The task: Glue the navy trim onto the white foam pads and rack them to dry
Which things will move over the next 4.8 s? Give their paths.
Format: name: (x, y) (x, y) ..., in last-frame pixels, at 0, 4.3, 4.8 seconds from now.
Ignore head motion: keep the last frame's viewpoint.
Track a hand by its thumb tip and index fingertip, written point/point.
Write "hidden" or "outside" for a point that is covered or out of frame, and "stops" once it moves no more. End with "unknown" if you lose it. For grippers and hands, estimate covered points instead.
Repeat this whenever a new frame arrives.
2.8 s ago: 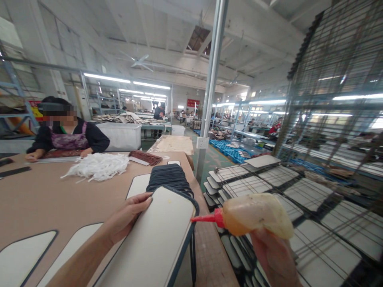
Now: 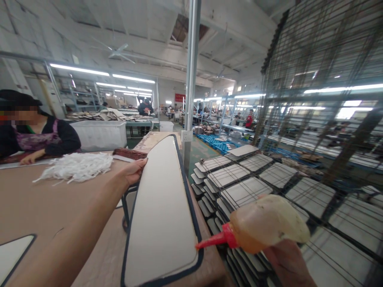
glue squeeze bottle with red nozzle: (263, 223) (196, 222) (176, 222)
white foam pad with navy trim: (162, 211) (165, 196) (142, 204)
left hand: (152, 158)/(154, 160) (115, 226)/(123, 210) (115, 196)/(114, 169)
right hand: (265, 229)/(261, 217) (210, 226)/(198, 221) (183, 225)/(170, 222)

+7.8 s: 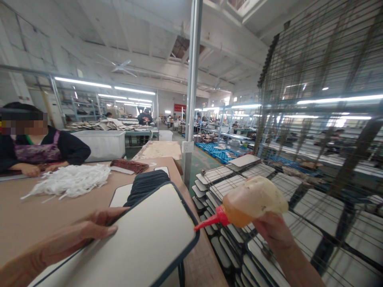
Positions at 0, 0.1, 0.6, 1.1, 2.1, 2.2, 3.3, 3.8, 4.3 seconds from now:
glue squeeze bottle with red nozzle: (250, 202) (248, 202) (241, 203) (221, 205) (201, 218) (201, 221) (195, 235) (192, 241) (228, 260)
white foam pad with navy trim: (138, 243) (137, 241) (136, 236) (127, 237) (110, 239) (109, 239) (99, 244) (100, 238) (104, 219)
left hand: (119, 228)/(139, 214) (121, 227)/(139, 212) (117, 231)/(132, 214) (109, 230)/(126, 215) (106, 218)/(121, 204) (106, 217)/(120, 204) (108, 202)/(116, 193) (105, 198)/(113, 188) (98, 192)/(104, 183)
right hand: (252, 209)/(248, 184) (250, 210)/(250, 186) (241, 210)/(252, 189) (222, 211)/(232, 193) (202, 226)/(210, 201) (201, 228)/(211, 203) (192, 242)/(200, 215) (189, 249)/(195, 220) unknown

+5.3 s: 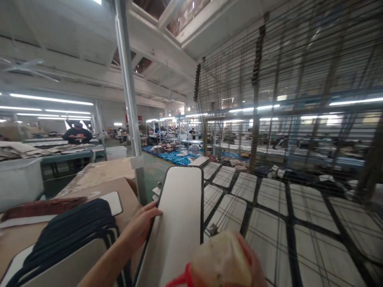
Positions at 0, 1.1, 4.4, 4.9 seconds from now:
glue squeeze bottle with red nozzle: (218, 263) (252, 205) (175, 197) (167, 204)
white foam pad with navy trim: (177, 227) (214, 230) (171, 179) (171, 179)
white foam pad with navy trim: (81, 267) (81, 267) hidden outside
left hand: (164, 215)/(167, 201) (203, 223)/(203, 210) unknown
right hand: (229, 271)/(231, 226) (254, 214)/(255, 196) (174, 193)/(183, 187) (167, 206)/(170, 190)

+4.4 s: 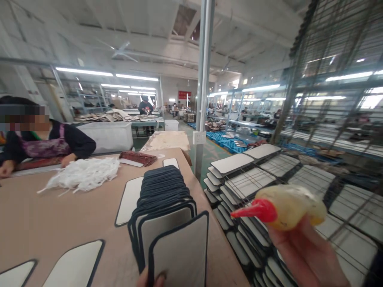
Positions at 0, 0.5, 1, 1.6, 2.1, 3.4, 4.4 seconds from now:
glue squeeze bottle with red nozzle: (286, 207) (324, 239) (359, 267) outside outside outside (355, 286)
right hand: (304, 208)/(292, 193) (333, 249)/(320, 211) unknown

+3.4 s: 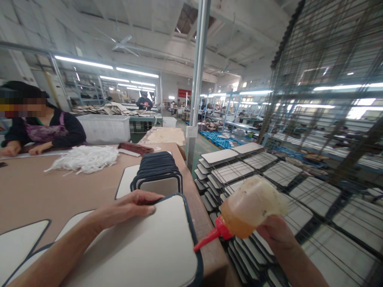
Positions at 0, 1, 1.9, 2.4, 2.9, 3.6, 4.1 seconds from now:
glue squeeze bottle with red nozzle: (250, 207) (257, 201) (259, 213) (216, 219) (179, 233) (182, 246) hidden
white foam pad with navy trim: (144, 251) (153, 239) (167, 250) (115, 271) (77, 282) (70, 282) (71, 274)
left hand: (159, 211)/(174, 200) (155, 203)/(160, 192) (161, 215)/(161, 203) (112, 223)/(119, 210) (82, 218)/(93, 210) (83, 206)/(87, 204) (84, 201)/(92, 197)
right hand: (251, 216)/(255, 209) (260, 209)/(263, 190) (264, 217)/(265, 197) (219, 227)/(221, 204) (181, 241)/(186, 221) (175, 260)/(177, 235) unknown

